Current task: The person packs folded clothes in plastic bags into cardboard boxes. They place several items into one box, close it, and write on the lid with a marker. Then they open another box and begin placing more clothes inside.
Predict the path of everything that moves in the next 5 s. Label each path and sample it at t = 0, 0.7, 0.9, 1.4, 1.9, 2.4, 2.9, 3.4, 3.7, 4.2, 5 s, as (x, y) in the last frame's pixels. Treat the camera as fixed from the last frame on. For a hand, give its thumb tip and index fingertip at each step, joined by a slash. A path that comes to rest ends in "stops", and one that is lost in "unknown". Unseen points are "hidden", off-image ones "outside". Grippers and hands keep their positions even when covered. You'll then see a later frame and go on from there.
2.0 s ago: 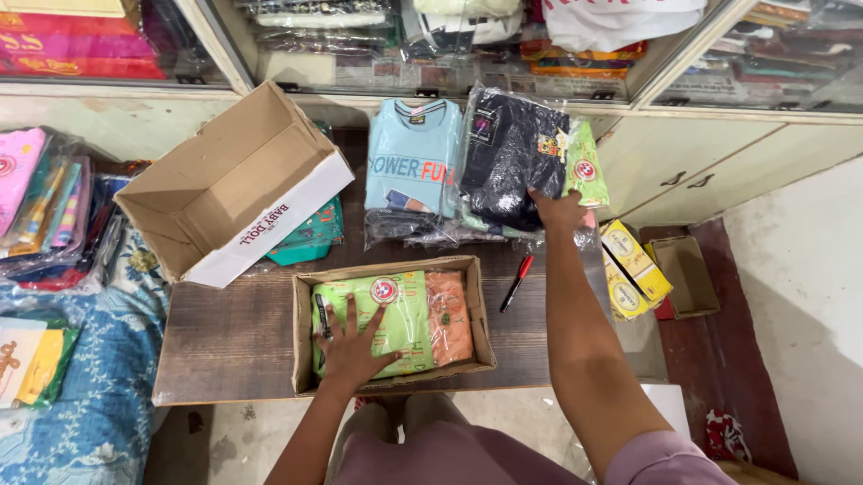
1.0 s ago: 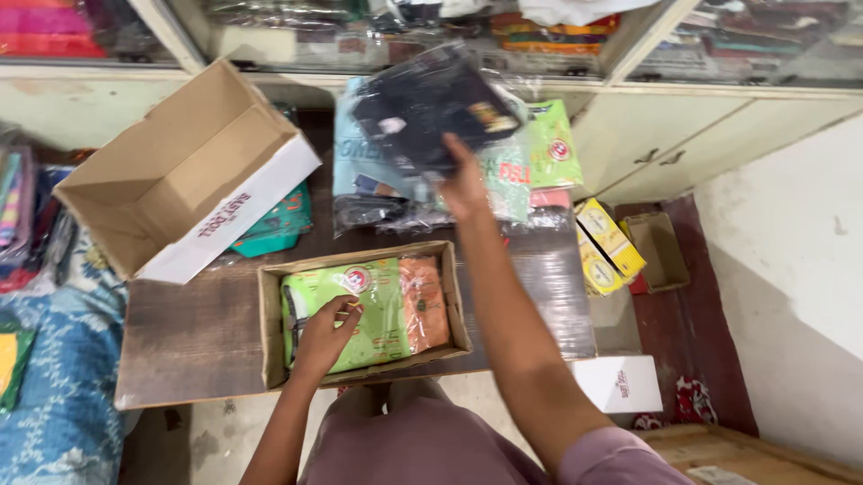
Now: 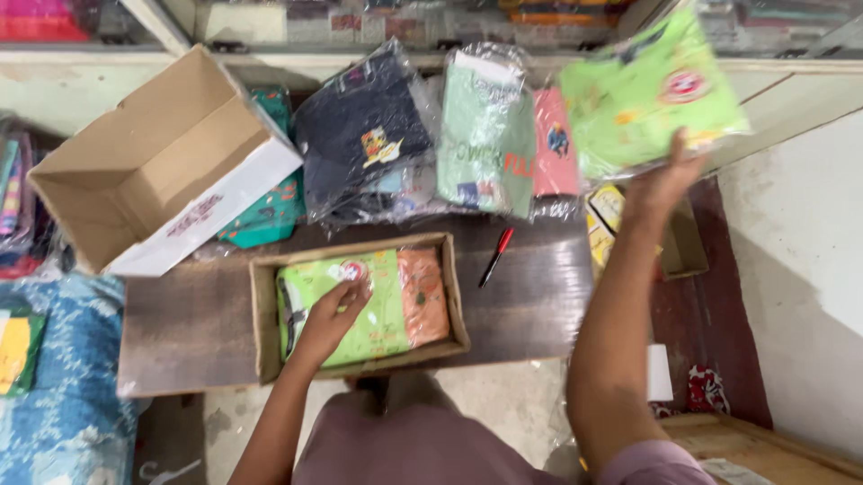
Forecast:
lime green shirt in plastic bag: (650, 97) (376, 304) (390, 306) (396, 303) (404, 302) (404, 314) stops
mint POWERFULL shirt in plastic bag: (485, 135) (485, 135) (485, 135) (485, 135) (485, 135) (480, 130) (561, 171) (534, 151) stops
pale lavender shirt in plastic bag: hidden hidden hidden hidden hidden hidden (442, 142) (442, 142) (429, 139) (401, 113) (417, 149)
teal patterned garment in plastic bag: (267, 209) (267, 209) (267, 209) (267, 209) (267, 209) (267, 209) (267, 209) (267, 209) (267, 209) (267, 209) (243, 212)
left hand: (367, 297)/(367, 286) (340, 305)/(337, 296) (358, 295)/(350, 289) (374, 289)/(358, 260) (412, 334)/(394, 281) (372, 278)/(367, 273) (422, 197)/(430, 161) (391, 196)/(387, 172) (396, 204)/(403, 163) (413, 192)/(379, 141) (210, 216)/(211, 239)
right hand: (680, 128)/(700, 113) (430, 262)/(442, 246) (439, 269)/(460, 258) (429, 323)/(449, 280) (453, 303)/(450, 289) (498, 180)/(504, 182) (595, 210)/(612, 195) (525, 201)/(557, 176) (446, 174)/(469, 140) (406, 131)/(394, 122) (457, 190)/(470, 164)

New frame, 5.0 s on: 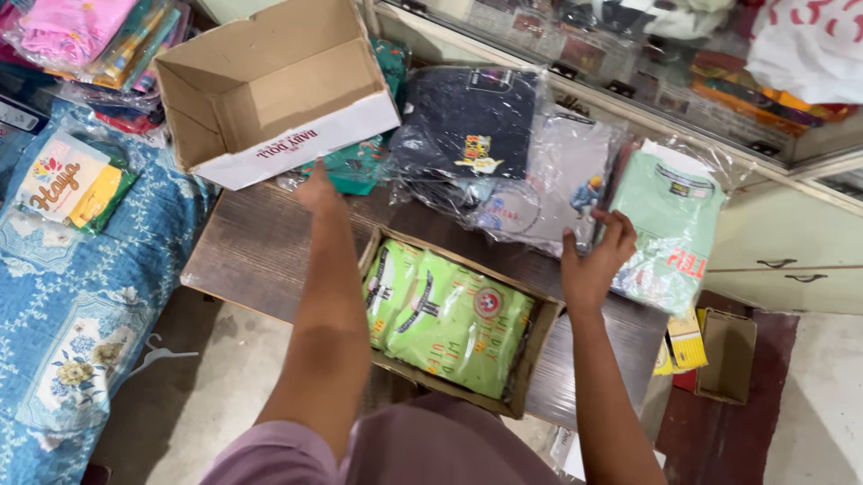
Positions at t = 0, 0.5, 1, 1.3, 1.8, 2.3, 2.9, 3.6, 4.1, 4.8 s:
teal patterned garment in plastic bag: (353, 162) (350, 173) (280, 188) (195, 238) (492, 263) (454, 310) (449, 307) (449, 308) (467, 297) (567, 168)
white BABY DOLL cardboard box: (276, 94) (264, 91) (390, 47) (372, 80) stops
left hand: (321, 151)/(310, 171) (351, 154)/(338, 167) (261, 203)/(237, 190) (175, 214)/(158, 201) (324, 198)/(323, 185) (397, 271)/(381, 244) (394, 315)/(402, 277) (408, 263)/(375, 255) (429, 265)/(442, 249) (414, 271)/(377, 244)
right hand: (566, 232)/(593, 214) (302, 137)/(246, 81) (381, 129)/(369, 103) (344, 218)/(313, 134) (540, 294)/(541, 269) (503, 356)/(539, 336) (463, 361)/(477, 311) (517, 341)/(553, 324) (554, 331)/(593, 305) (610, 255)/(618, 250)

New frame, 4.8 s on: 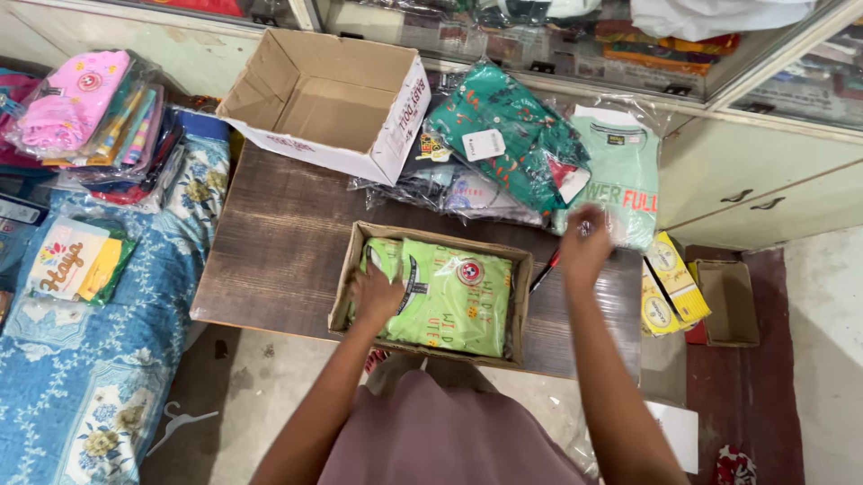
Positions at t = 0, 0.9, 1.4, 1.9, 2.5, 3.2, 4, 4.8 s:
lime green shirt in plastic bag: (452, 296) (436, 303) (453, 294) (699, 159) (613, 134) (611, 144) stops
lime green shirt in plastic bag: (379, 267) (380, 274) (379, 262) (678, 67) (584, 116) (551, 156) stops
orange garment in plastic bag: hidden hidden hidden (582, 148) (582, 198) (589, 209) stops
teal patterned garment in plastic bag: (510, 139) (510, 139) (510, 139) (510, 139) (497, 132) (442, 304) (405, 290) (474, 290)
shallow brown cardboard box: (431, 294) (431, 294) (431, 294) (431, 294) (431, 294) (431, 294) (427, 274) (444, 286)
left hand: (403, 272)/(365, 256) (420, 286)/(415, 282) (425, 249)/(430, 243) (496, 25)/(496, 14) (476, 145)/(471, 157) (404, 305)/(400, 314) (422, 329)/(398, 315) (393, 347)/(420, 327)
right hand: (572, 214)/(577, 208) (470, 296)/(486, 300) (521, 306)/(506, 287) (707, 205)/(678, 168) (617, 178)/(598, 186) (507, 300)/(529, 261) (488, 285)/(487, 264) (623, 156)/(627, 152)

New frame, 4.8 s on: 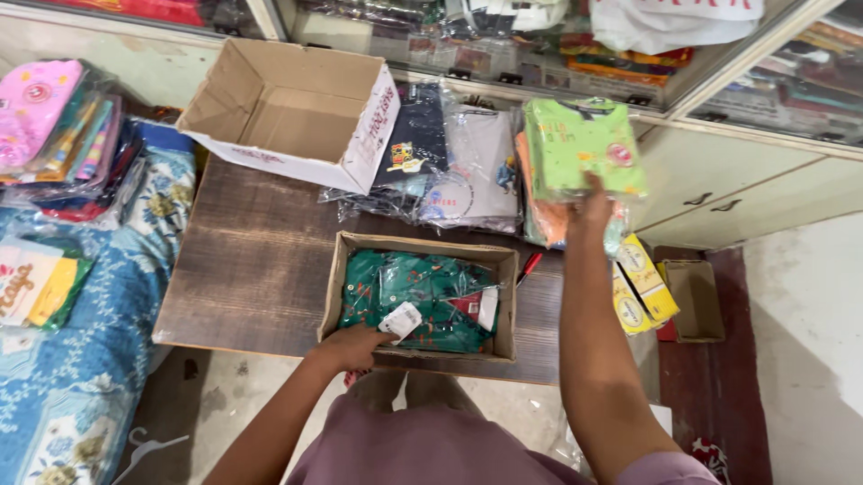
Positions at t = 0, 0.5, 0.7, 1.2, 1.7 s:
lime green shirt in plastic bag: (584, 151) (429, 301) (400, 299) (383, 285) (390, 300)
lime green shirt in plastic bag: (514, 175) (514, 175) (514, 175) (514, 175) (585, 142)
left hand: (370, 361)/(398, 338) (351, 270)/(359, 271) (367, 293)/(346, 268) (369, 307)/(360, 287) (352, 342)/(332, 307)
right hand: (591, 164)/(595, 160) (485, 307)/(474, 302) (444, 301)/(435, 297) (468, 260)/(468, 258) (575, 162)/(572, 171)

